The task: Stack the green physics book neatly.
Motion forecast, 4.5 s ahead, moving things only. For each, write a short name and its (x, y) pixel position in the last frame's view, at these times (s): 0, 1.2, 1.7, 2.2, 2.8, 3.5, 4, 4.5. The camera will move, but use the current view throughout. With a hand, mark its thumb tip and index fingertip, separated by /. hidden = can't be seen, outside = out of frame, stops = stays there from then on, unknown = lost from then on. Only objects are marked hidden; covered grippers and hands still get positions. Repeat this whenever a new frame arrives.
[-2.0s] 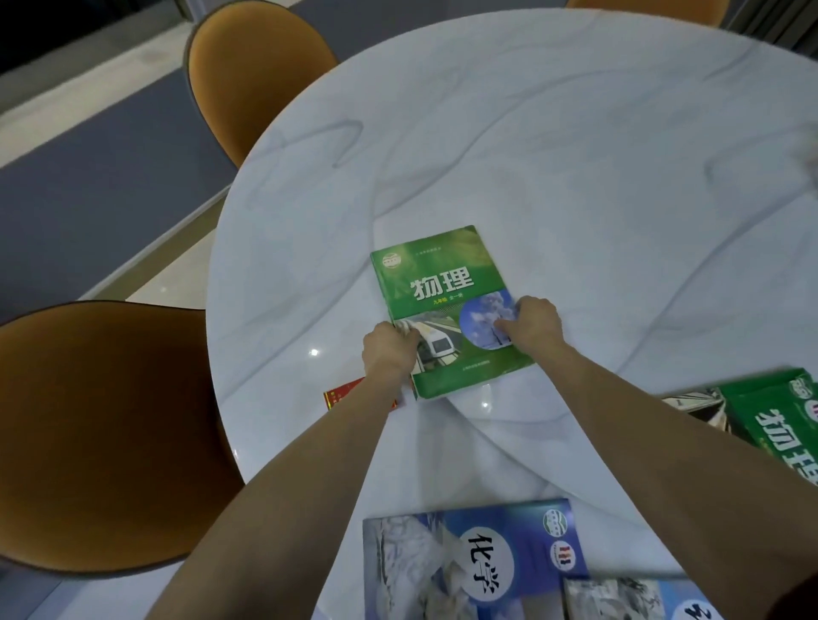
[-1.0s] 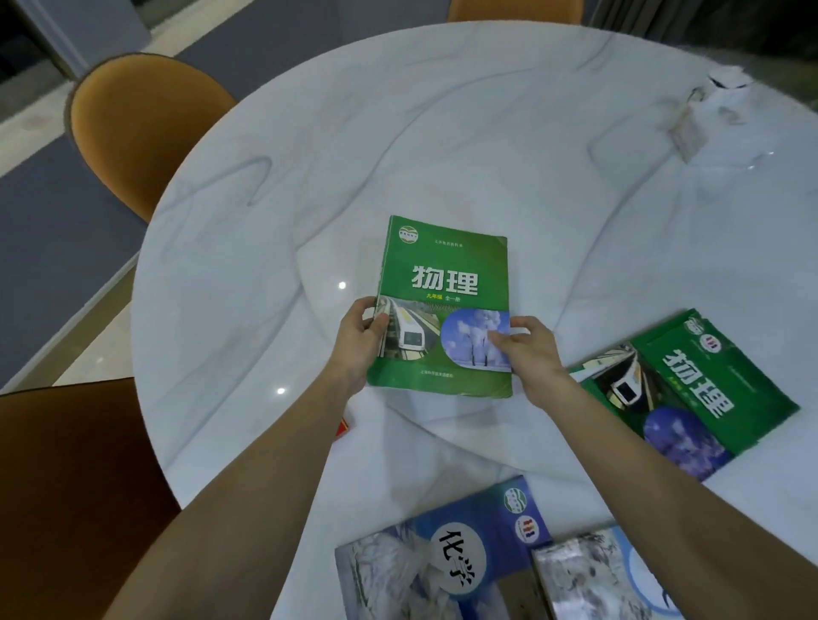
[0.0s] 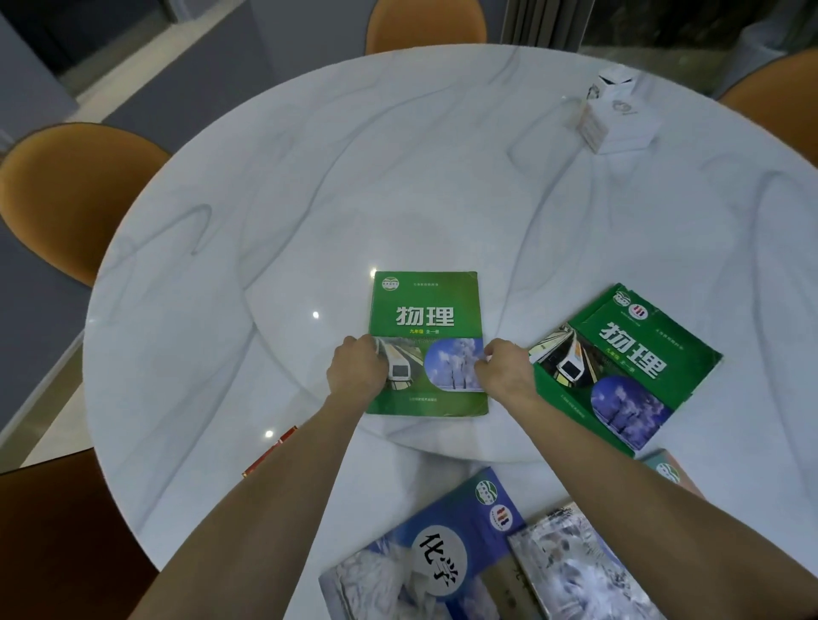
dark green physics book: (619, 368) (627, 374) (628, 383) (600, 348) (443, 314) (430, 337) stops
left hand: (377, 352)/(374, 350) (579, 363)/(565, 331) (573, 351)/(564, 344) (528, 330)/(529, 322) (380, 320)/(379, 314) (372, 346)/(370, 347) (373, 350)/(366, 353) (450, 364)/(442, 351)
right hand: (489, 358)/(487, 356) (646, 414)/(672, 416) (661, 429)/(686, 415) (646, 382)/(658, 359) (491, 331)/(496, 303) (479, 355)/(479, 351) (477, 354)/(481, 360) (529, 377)/(530, 367)

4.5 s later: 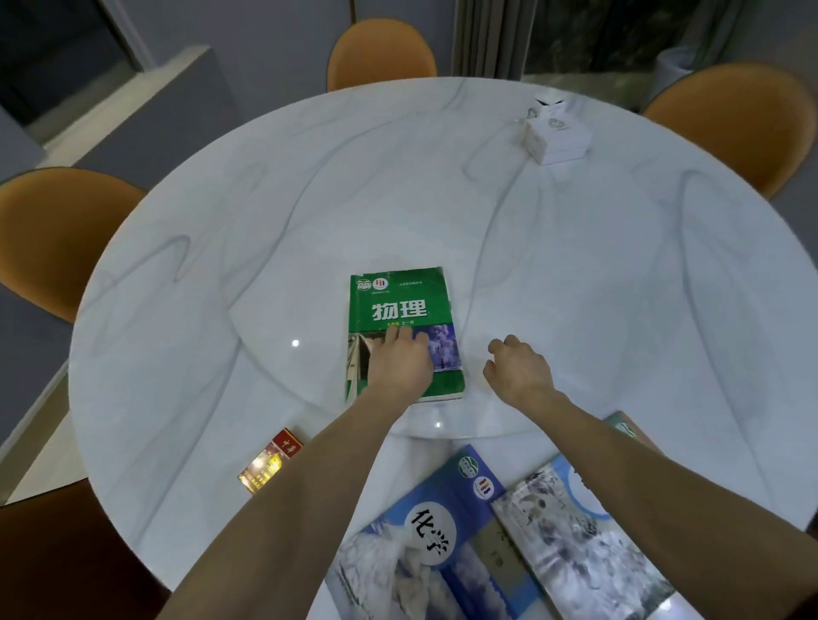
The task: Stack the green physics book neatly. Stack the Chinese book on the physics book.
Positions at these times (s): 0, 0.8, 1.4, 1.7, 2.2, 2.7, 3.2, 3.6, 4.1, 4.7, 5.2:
Chinese textbook with ink painting cover: (594, 524) (602, 528) (599, 523) (607, 515) (558, 414) (448, 333) (409, 330) (407, 337) (405, 333) (404, 332) (402, 339)
left hand: (422, 350)/(415, 341) (560, 456)/(559, 443) (567, 472)/(564, 468) (564, 464)/(573, 452) (498, 389)/(498, 379) (388, 333)/(386, 327) (357, 330)/(357, 327) (354, 342)/(351, 339) (353, 338)/(350, 337) (362, 347)/(356, 340) (419, 410)/(417, 397)
right hand: (494, 356)/(495, 349) (659, 533)/(662, 522) (670, 600)/(675, 592) (671, 581)/(663, 577) (629, 443)/(626, 431) (503, 326)/(498, 317) (457, 316)/(450, 311) (456, 330)/(451, 340) (453, 324)/(453, 333) (464, 333)/(465, 338) (497, 422)/(499, 414)

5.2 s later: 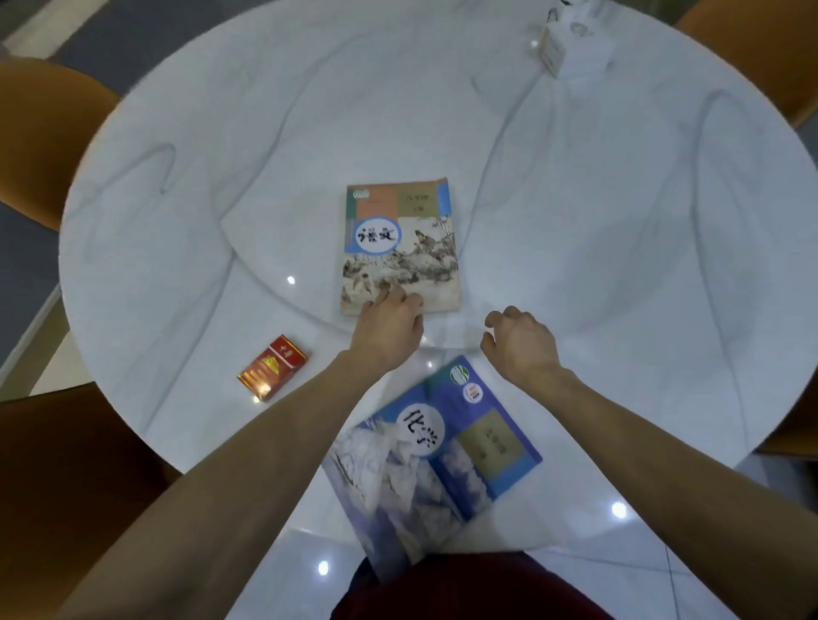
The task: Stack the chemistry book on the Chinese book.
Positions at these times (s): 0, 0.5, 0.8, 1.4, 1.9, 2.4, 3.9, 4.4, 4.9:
blue chemistry book: (429, 460) (429, 460) (428, 457) (440, 450) (454, 391) (420, 279) (405, 248) stops
left hand: (415, 315)/(413, 304) (415, 399)/(412, 380) (412, 413)/(396, 383) (404, 410)/(420, 388) (402, 357)/(408, 344) (358, 261)/(358, 252) (354, 238)/(343, 238) (337, 244)/(338, 250) (274, 283)/(279, 272)
right hand: (491, 328)/(493, 323) (493, 463)/(503, 454) (470, 502)/(485, 476) (482, 486)/(516, 463) (515, 389)/(525, 379) (476, 255)/(478, 242) (450, 229)/(453, 235) (447, 222)/(459, 218) (350, 243)/(356, 240)

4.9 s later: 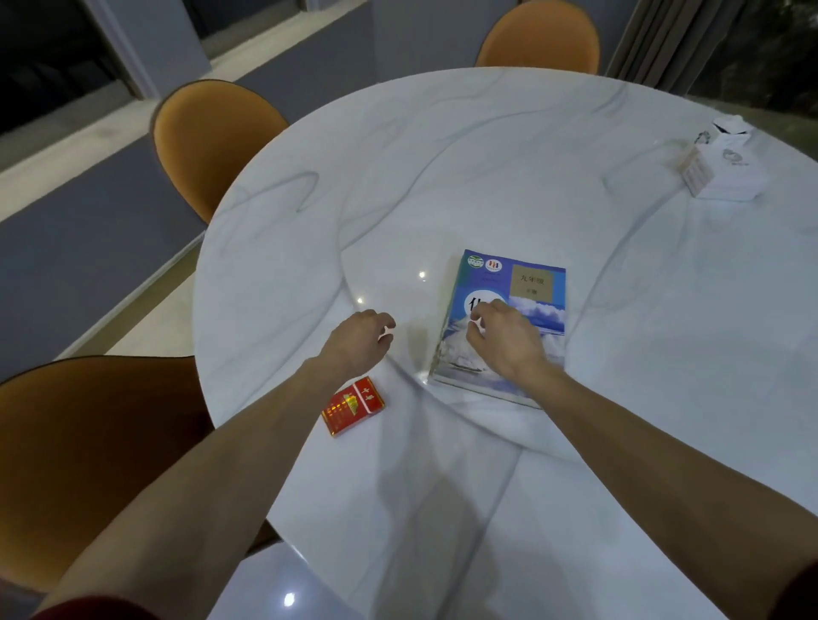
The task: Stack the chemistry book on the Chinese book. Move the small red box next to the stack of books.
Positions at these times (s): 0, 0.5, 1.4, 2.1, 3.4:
small red box: (351, 405) (351, 405) (365, 413) (440, 409) outside
left hand: (385, 333)/(390, 322) (321, 398)/(355, 356) (356, 438)/(382, 390) (438, 443)/(453, 379) outside
right hand: (469, 319)/(471, 316) (390, 390)/(398, 390) (374, 423)/(368, 421) (461, 422)/(450, 402) outside

